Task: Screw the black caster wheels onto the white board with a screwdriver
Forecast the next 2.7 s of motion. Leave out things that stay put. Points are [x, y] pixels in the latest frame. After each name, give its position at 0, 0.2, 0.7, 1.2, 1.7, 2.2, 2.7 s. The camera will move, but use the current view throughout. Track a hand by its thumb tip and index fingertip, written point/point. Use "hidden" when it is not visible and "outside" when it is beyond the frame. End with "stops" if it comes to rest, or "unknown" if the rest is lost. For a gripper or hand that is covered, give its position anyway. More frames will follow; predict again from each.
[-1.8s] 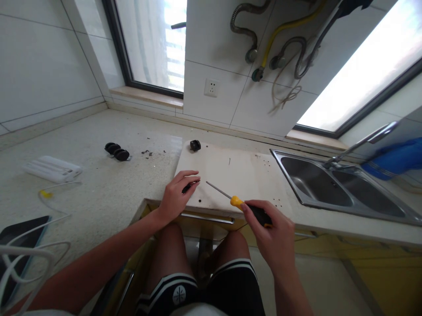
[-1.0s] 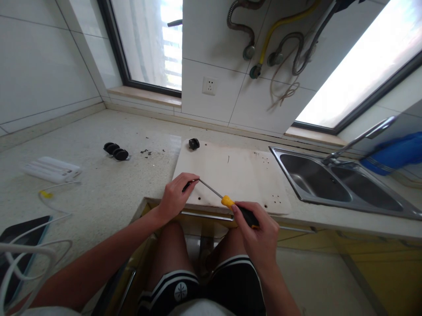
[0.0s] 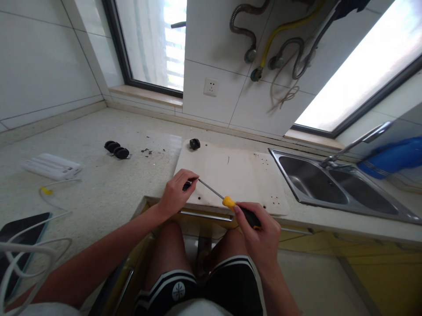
yellow and black screwdriver: [229, 202] [228, 203] [229, 204] [226, 209] [226, 207] [233, 208] [242, 211]
small metal screw: [198, 179] [198, 180] [198, 181] [200, 183] [199, 181] [203, 180] [212, 180]
left hand: [195, 180]/[198, 179] [195, 180]/[198, 179] [196, 182]/[199, 180] [197, 184]/[202, 183] [197, 183]/[203, 180] [201, 186]/[196, 178] [193, 191]/[190, 181]
right hand: [236, 207]/[236, 206] [235, 208]/[235, 207] [234, 210]/[237, 207] [229, 217]/[230, 210] [230, 217]/[233, 208] [235, 218]/[241, 211] [243, 225]/[262, 215]

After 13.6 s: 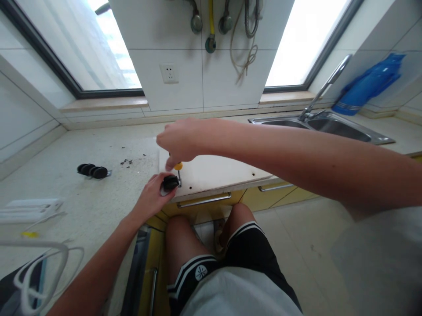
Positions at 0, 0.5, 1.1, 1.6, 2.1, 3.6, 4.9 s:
yellow and black screwdriver: [178, 165] [174, 167] [171, 162] [182, 169] [214, 170] [251, 225] [243, 211]
small metal screw: hidden hidden hidden hidden hidden [163, 151] [196, 185]
left hand: [174, 186]/[173, 177] [175, 186]/[173, 177] [174, 187]/[173, 178] [175, 186]/[174, 179] [176, 184]/[173, 177] [161, 149]/[160, 149] [191, 182]/[198, 184]
right hand: [171, 166]/[169, 154] [160, 164]/[157, 148] [169, 167]/[166, 154] [176, 171]/[185, 163] [219, 171]/[226, 172] [269, 229]/[260, 221] [255, 219]/[254, 211]

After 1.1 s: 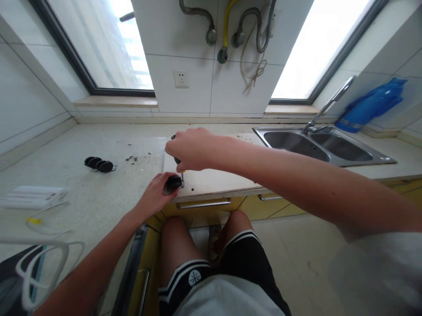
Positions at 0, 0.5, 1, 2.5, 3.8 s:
yellow and black screwdriver: [179, 162] [189, 170] [219, 173] [250, 232] [244, 217]
small metal screw: hidden hidden hidden [170, 152] [201, 186]
left hand: [178, 187]/[177, 178] [178, 186]/[178, 179] [180, 185]/[177, 177] [168, 149]/[167, 150] [197, 183]/[203, 186]
right hand: [176, 167]/[174, 154] [183, 172]/[191, 165] [225, 175]/[231, 177] [269, 237]/[260, 229] [256, 225]/[255, 218]

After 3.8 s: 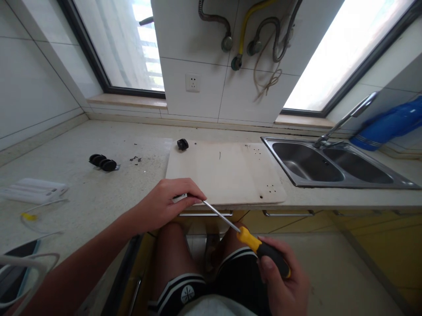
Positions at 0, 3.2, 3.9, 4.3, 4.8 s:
yellow and black screwdriver: [248, 239] [179, 183] [184, 184] [181, 182] [178, 183]
small metal screw: [204, 201] [169, 196] [171, 197] [170, 198] [171, 202]
right hand: [261, 251]/[260, 241] [183, 182]/[181, 172] [185, 183]/[191, 168] [174, 182]/[182, 162] [170, 181]/[181, 159]

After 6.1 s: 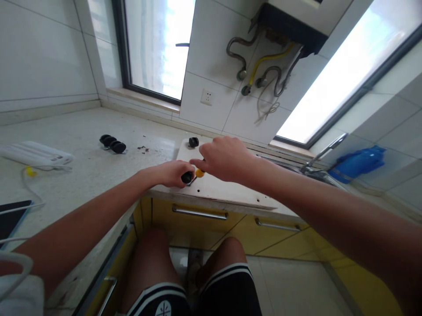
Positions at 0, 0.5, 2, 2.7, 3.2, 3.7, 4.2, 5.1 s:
right hand: [193, 164]/[204, 157] [194, 166]/[198, 153] [200, 161]/[207, 152] [205, 167]/[203, 159] [201, 168]/[197, 159] [188, 163]/[206, 158] [187, 162]/[204, 157] [198, 170]/[204, 155]

